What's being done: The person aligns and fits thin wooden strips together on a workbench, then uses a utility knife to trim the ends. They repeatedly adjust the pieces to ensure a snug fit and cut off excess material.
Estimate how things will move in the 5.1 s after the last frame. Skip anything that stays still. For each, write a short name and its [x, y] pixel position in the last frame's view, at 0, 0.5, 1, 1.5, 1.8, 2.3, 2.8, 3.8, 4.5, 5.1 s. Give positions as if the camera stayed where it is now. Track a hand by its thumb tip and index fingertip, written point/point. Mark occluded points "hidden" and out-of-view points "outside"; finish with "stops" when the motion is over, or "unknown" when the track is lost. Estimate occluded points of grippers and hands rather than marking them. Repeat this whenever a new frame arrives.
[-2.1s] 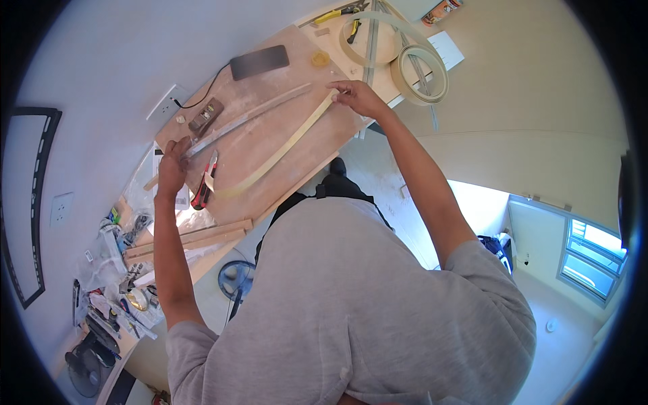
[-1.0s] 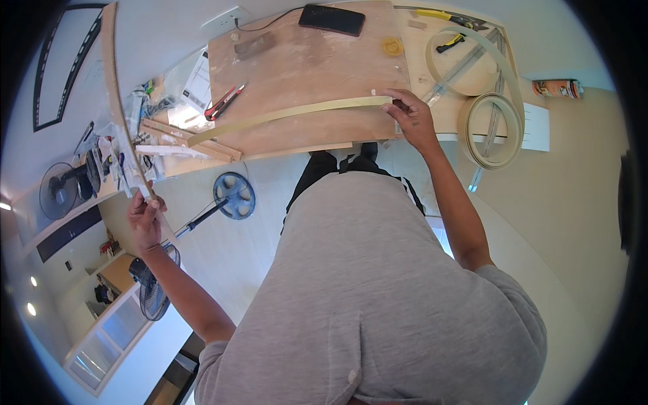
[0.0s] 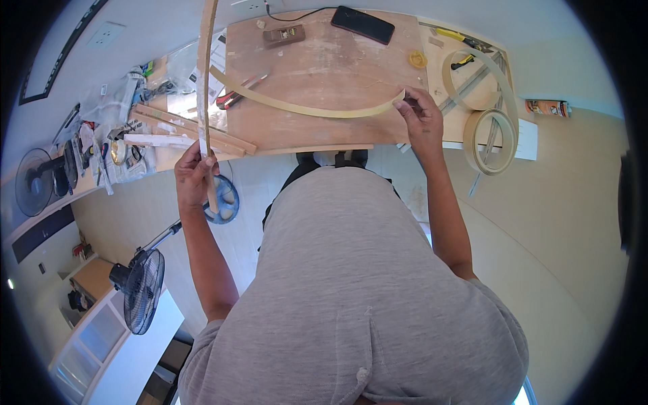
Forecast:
thin rigid wooden strip: [202, 96] [185, 101] [186, 101] [192, 98] [199, 103] [230, 75] [269, 41] outside [377, 50] [211, 27]
flexible cream edge-banding strip: [299, 109] [315, 132] [337, 93] [351, 70] [349, 72] [332, 127] [323, 118] [350, 92] [352, 92] [332, 106]
left hand: [213, 158]/[208, 137] [204, 163]/[200, 143] [209, 166]/[205, 147] [215, 162]/[211, 143] [216, 161]/[212, 142] [221, 143]/[218, 127] [237, 124]/[228, 91] [335, 37]/[336, 21] [321, 85]/[323, 66] [218, 69]/[183, 25]
right hand: [396, 104]/[399, 87] [398, 86]/[395, 87] [406, 83]/[403, 88] [413, 89]/[406, 87] [414, 85]/[408, 85] [418, 89]/[415, 79] [418, 88]/[413, 80] [421, 59]/[415, 46] [445, 60]/[437, 50] [435, 72]/[429, 59]

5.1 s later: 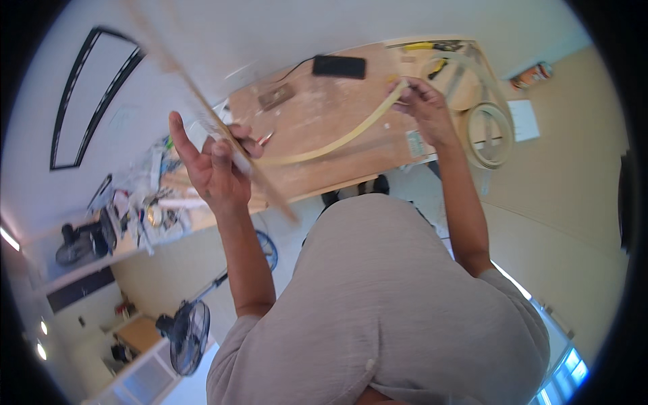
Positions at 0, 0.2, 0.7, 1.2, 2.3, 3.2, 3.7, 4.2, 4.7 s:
thin rigid wooden strip: [208, 113] [180, 120] [326, 111] [347, 124] [347, 124] [360, 131] [360, 135] [357, 141] [367, 142]
flexible cream edge-banding strip: [326, 150] [324, 151] [351, 137] [340, 140] [351, 139] [346, 129] [348, 133] [343, 135] [352, 142]
left hand: [220, 145]/[188, 114] [198, 146]/[198, 118] [289, 158]/[290, 148] [303, 162]/[305, 149] [307, 161]/[309, 148] [311, 168]/[315, 148] [312, 173]/[316, 154] [321, 175]/[316, 152] [379, 151]/[370, 117]
right hand: [404, 92]/[397, 81] [399, 91]/[392, 83] [413, 91]/[403, 81] [416, 92]/[405, 81] [416, 85]/[401, 77] [435, 91]/[420, 77] [430, 93]/[415, 88] [436, 96]/[420, 88] [440, 98]/[423, 87]

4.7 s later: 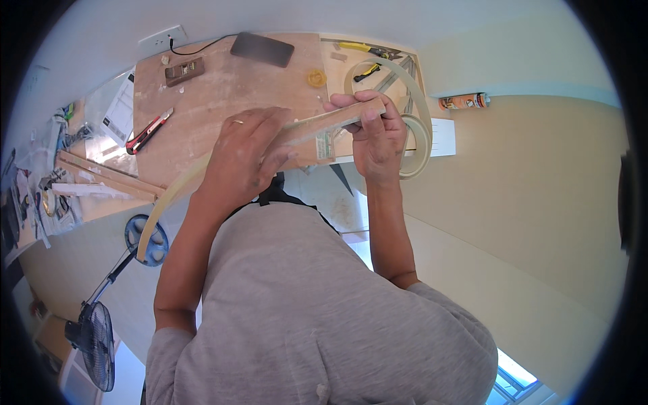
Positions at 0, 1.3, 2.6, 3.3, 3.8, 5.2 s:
thin rigid wooden strip: [275, 143] [276, 143] [274, 137] [211, 147] [209, 151] [157, 131]
flexible cream edge-banding strip: [258, 140] [257, 143] [264, 137] [206, 146] [204, 150] [162, 125]
left hand: [287, 153]/[285, 114] [294, 154]/[295, 122] [264, 152]/[267, 131] [229, 153]/[232, 140] [225, 158]/[228, 145] [158, 133]/[135, 116]
right hand: [373, 109]/[356, 92] [328, 123]/[320, 104] [346, 115]/[341, 94] [271, 142]/[265, 132] [268, 147]/[261, 136] [247, 115]/[241, 98]

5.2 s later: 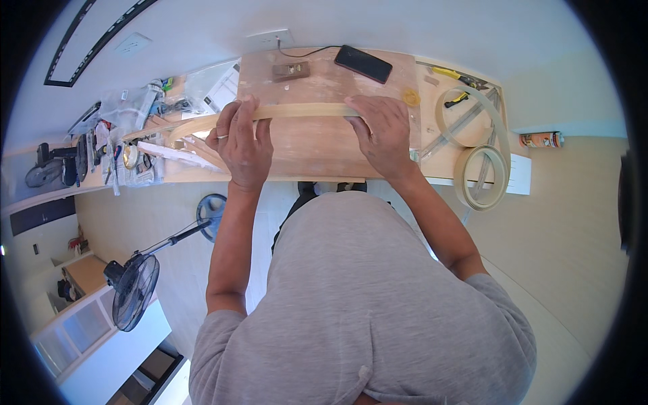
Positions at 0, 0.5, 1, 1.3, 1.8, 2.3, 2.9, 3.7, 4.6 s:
thin rigid wooden strip: [268, 114] [262, 119] [273, 134] [295, 138] [316, 144] [310, 139] [341, 142] [340, 142] [328, 141]
flexible cream edge-banding strip: [273, 110] [267, 113] [275, 127] [295, 131] [316, 138] [310, 133] [342, 136] [341, 137] [328, 135]
left hand: [267, 117]/[251, 96] [210, 135]/[196, 105] [202, 152]/[211, 124] [246, 147]/[246, 133] [278, 151]/[276, 139] [281, 144]/[280, 132] [312, 141]/[313, 129] [314, 141]/[312, 131] [256, 140]/[256, 123]
right hand: [350, 119]/[348, 102] [363, 115]/[363, 95] [370, 123]/[363, 108] [369, 128]/[365, 114] [381, 140]/[374, 125] [395, 144]/[380, 121] [359, 145]/[359, 134] stops

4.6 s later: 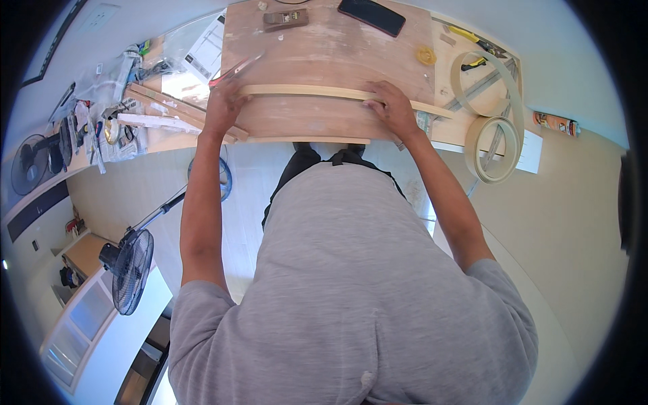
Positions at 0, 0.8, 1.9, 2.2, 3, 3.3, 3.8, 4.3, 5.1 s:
thin rigid wooden strip: [329, 96] [311, 89] [297, 68] [296, 66] [332, 29] [408, 34] [477, 48] [462, 21] [556, 28]
flexible cream edge-banding strip: [329, 90] [311, 81] [288, 74] [281, 71] [271, 66] [255, 68] [211, 72] [226, 47] outside
left hand: [246, 97]/[245, 79] [225, 86]/[230, 76] [294, 74]/[301, 61] [301, 72]/[307, 64] [272, 66]/[284, 56] [244, 73]/[254, 57] [167, 91]/[176, 74] [163, 53]/[168, 37] [417, 25]/outside
right hand: [366, 104]/[366, 91] [387, 85]/[381, 77] [347, 91]/[339, 80] [344, 87]/[340, 82] [352, 55]/[342, 57] [421, 33]/[398, 27] [493, 57]/[479, 41] [468, 26]/[461, 12] [564, 39]/[550, 10]

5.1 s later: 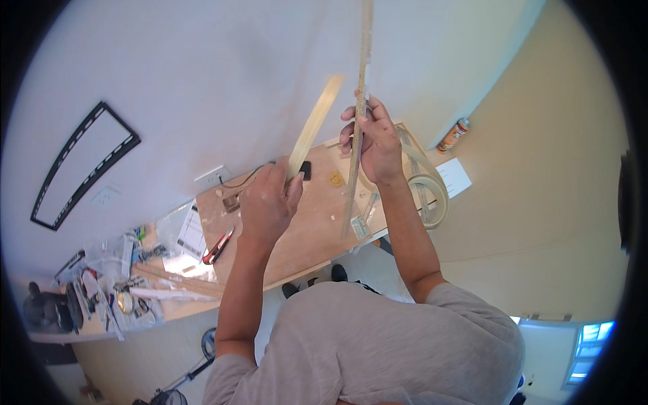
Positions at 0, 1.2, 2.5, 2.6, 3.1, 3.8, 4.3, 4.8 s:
thin rigid wooden strip: [360, 106] [502, 354] [502, 379] [502, 382] [506, 385] [482, 389] [469, 390] [465, 388]
flexible cream edge-banding strip: [299, 154] [465, 279] [502, 352] [502, 350] [486, 349] [494, 384] [482, 386] [479, 384]
left hand: [297, 177]/[288, 161] [418, 302]/[439, 282] [526, 335]/[532, 331] [529, 332]/[535, 329] [507, 353]/[512, 347] [503, 387]/[514, 381] [495, 387]/[507, 384] [493, 385]/[500, 382]
right hand: [365, 110]/[354, 97] [510, 353]/[519, 326] [502, 376]/[510, 363] [505, 379]/[510, 364] [515, 389]/[517, 372] [502, 390]/[510, 377] [498, 391]/[509, 381] [494, 386]/[506, 376]

